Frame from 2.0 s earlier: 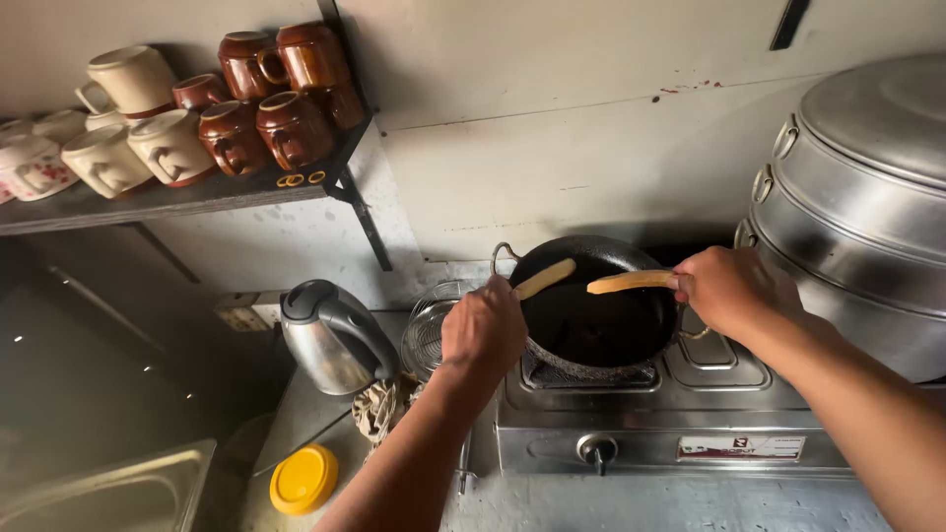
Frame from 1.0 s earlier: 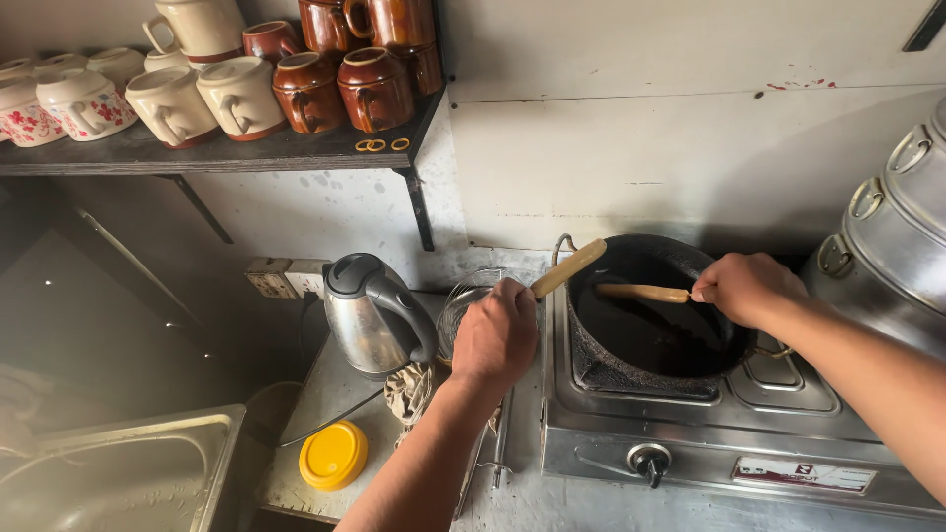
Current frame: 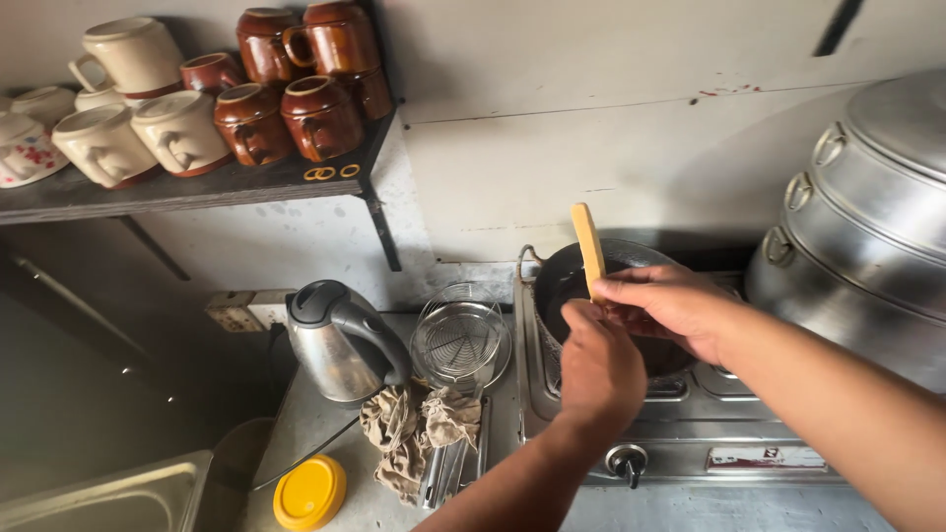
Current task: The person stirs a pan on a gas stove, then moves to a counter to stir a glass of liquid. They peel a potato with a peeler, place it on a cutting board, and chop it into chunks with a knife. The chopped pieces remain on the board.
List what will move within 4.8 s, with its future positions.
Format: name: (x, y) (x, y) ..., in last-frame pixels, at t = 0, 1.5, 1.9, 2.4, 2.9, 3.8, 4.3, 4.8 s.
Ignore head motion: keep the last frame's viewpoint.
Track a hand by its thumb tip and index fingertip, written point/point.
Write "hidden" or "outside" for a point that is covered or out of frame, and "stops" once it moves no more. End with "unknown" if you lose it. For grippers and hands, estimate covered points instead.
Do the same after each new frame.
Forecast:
pale sausage: (590, 251) (845, 394) hidden hidden hidden hidden hidden hidden
left hand: (610, 314)/(598, 319) outside unknown
right hand: (600, 282)/(593, 294) outside unknown

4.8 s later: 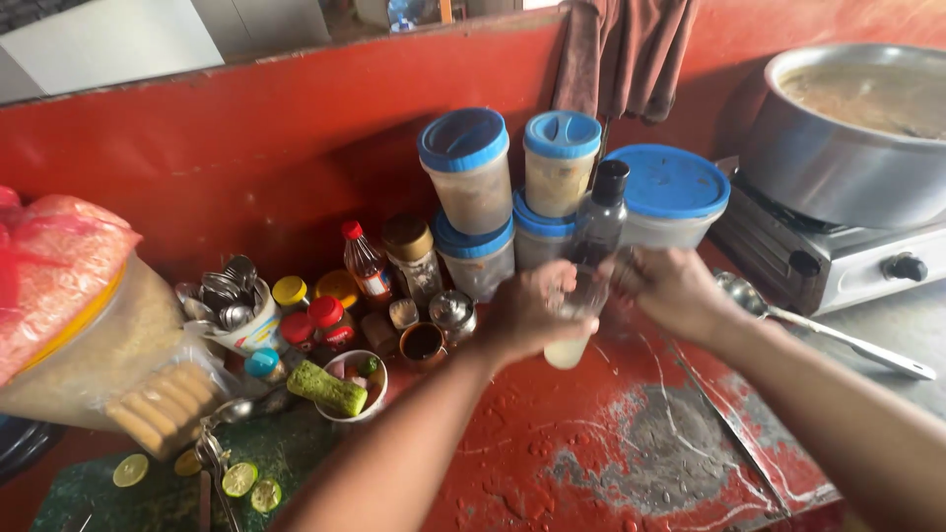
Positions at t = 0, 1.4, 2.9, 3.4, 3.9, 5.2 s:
clear ribbed drinking glass: (571, 322) (549, 295) (526, 363) (528, 377) stops
left hand: (592, 328)/(575, 281) (564, 304)/(548, 265) (532, 391)/(501, 325) (524, 372)/(514, 333) stops
right hand: (608, 270)/(609, 278) (581, 238)/(575, 243) (550, 337)/(543, 336) (544, 341)/(530, 337) (538, 333)/(529, 340) (544, 335)/(541, 346)

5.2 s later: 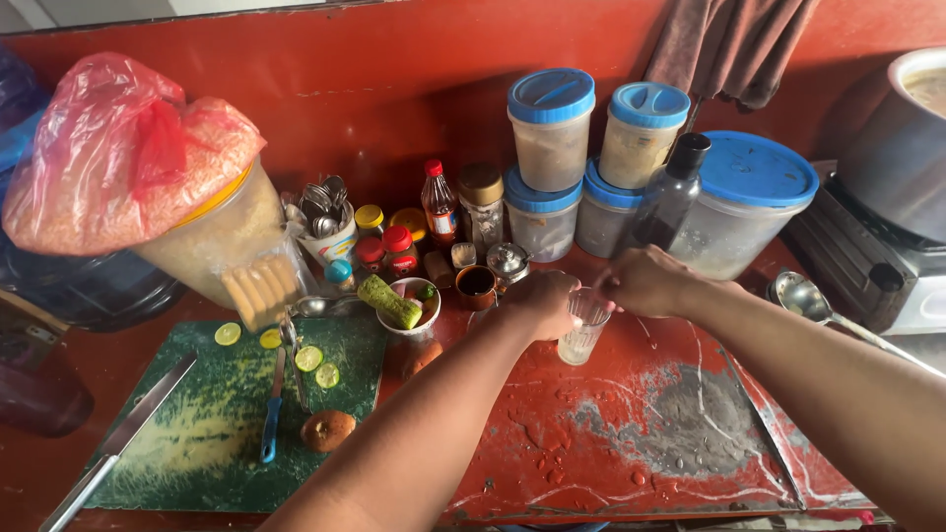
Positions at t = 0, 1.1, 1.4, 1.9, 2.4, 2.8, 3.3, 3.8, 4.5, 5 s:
brown potato with a pale patch: (327, 430) (327, 430) (327, 430) (327, 430) (338, 421) (238, 403) (236, 398) (225, 376) (198, 371) (198, 371)
oval brown potato: (421, 358) (421, 358) (421, 358) (421, 358) (421, 358) (421, 358) (421, 358) (448, 354) (239, 404) (187, 414)
left hand: (577, 327)/(576, 282) (574, 328)/(574, 286) (567, 328)/(571, 290) (449, 380)/(453, 358) (376, 436)/(361, 392) (290, 408)/(260, 344) (280, 423)/(259, 348) (252, 399)/(257, 355) (246, 441)/(274, 372) (220, 391)/(243, 396)
right hand: (610, 290)/(604, 301) (609, 290)/(608, 306) (610, 288)/(607, 301) (578, 267)/(581, 252) (414, 414)/(417, 400) (328, 385)/(327, 372) (323, 376)/(320, 364) (441, 361)/(490, 344) (258, 427)/(281, 388) (305, 441)/(317, 413)

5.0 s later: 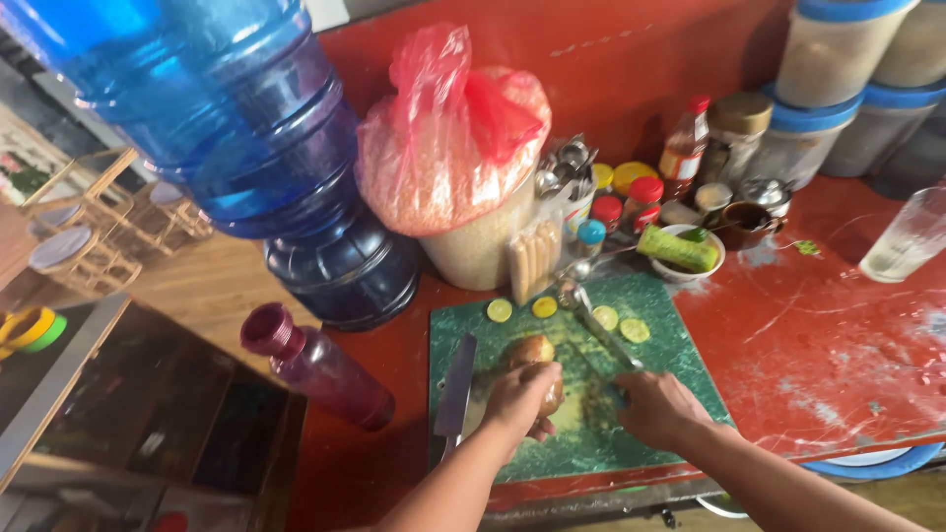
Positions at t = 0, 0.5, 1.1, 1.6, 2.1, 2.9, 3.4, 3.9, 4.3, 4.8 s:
oval brown potato: (544, 392) (595, 367) (592, 373) (571, 360) (571, 353) (575, 360) (575, 367) (573, 364) (574, 372) (599, 338)
small blue-handled knife: (606, 381) (657, 348) (698, 271) (621, 365) (649, 379) (649, 379) (649, 379) (628, 367) (642, 376) (633, 317)
left hand: (553, 367)/(555, 374) (584, 343)/(600, 350) (583, 350)/(594, 356) (585, 352)/(565, 346) (583, 346)/(562, 341) (586, 348)/(564, 342) (586, 357)/(560, 351) (574, 352)/(571, 344) (563, 352)/(576, 352) (584, 313)/(613, 308)
right hand: (624, 411)/(613, 383) (672, 374)/(662, 373) (707, 285)/(691, 309) (621, 385)/(626, 383) (733, 229)/(704, 224) (744, 244)/(724, 258) (738, 211)/(717, 238) (638, 384)/(632, 349) (656, 399)/(654, 373) (628, 327)/(650, 359)

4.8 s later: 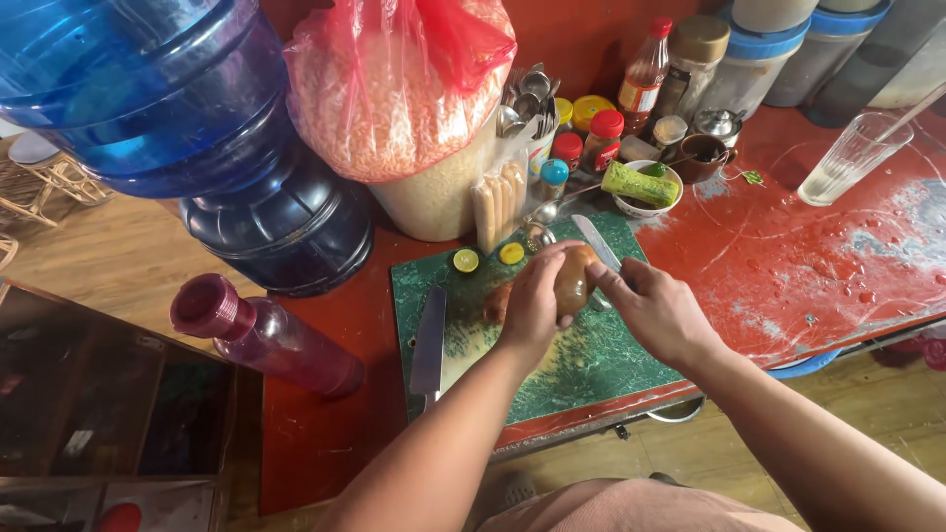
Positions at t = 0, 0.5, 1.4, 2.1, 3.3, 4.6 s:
oval brown potato: (572, 279) (582, 256) (583, 270) (542, 285) stops
small blue-handled knife: (606, 254) (609, 222) (600, 234) (632, 279) (620, 245) (620, 245)
left hand: (554, 254)/(582, 247) (562, 236)/(590, 224) (567, 246)/(588, 241) (531, 261)/(538, 273) (559, 287)/(546, 263) (561, 286)/(535, 268)
right hand: (599, 266)/(619, 295) (615, 233)/(625, 272) (605, 240)/(623, 290) (624, 301)/(634, 300) (572, 281)/(573, 272) (570, 285)/(574, 282)

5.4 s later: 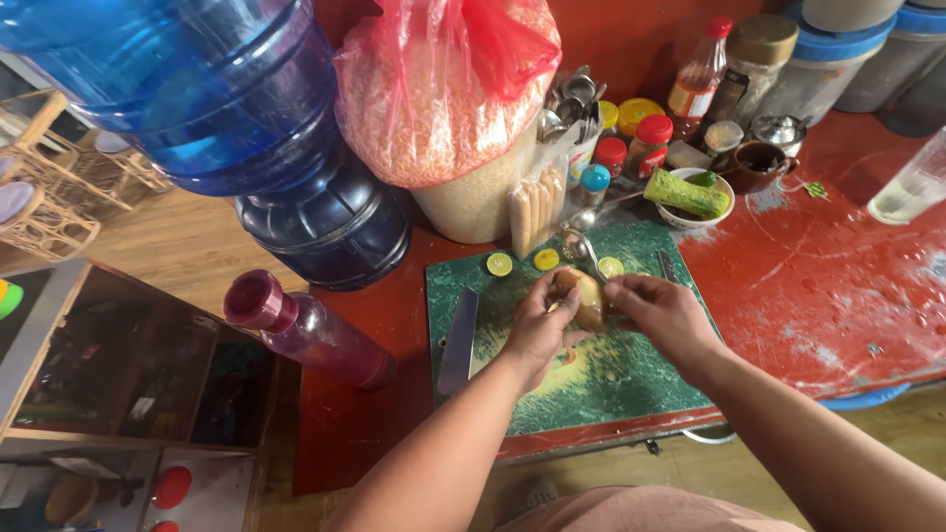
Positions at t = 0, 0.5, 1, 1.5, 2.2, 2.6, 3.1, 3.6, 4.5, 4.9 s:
oval brown potato: (581, 297) (561, 292) (589, 297) (594, 305) (580, 303) (573, 299) (582, 300) (555, 291) (569, 292) (568, 288)
left hand: (577, 290)/(570, 268) (533, 272)/(554, 273) (574, 278)/(583, 271) (571, 283)/(596, 281) (584, 299)/(591, 299) (565, 291)/(574, 288) (584, 299)/(580, 291) (536, 278)/(571, 281) (552, 269)/(574, 277) (553, 273)/(570, 274)
right hand: (620, 292)/(609, 292) (624, 324)/(615, 315) (612, 289)/(619, 287) (630, 297)/(629, 305) (648, 291)/(639, 299) (619, 297)/(624, 290) (609, 292)/(616, 283) (630, 315)/(628, 315) (596, 284)/(594, 290) (588, 333)/(591, 325)

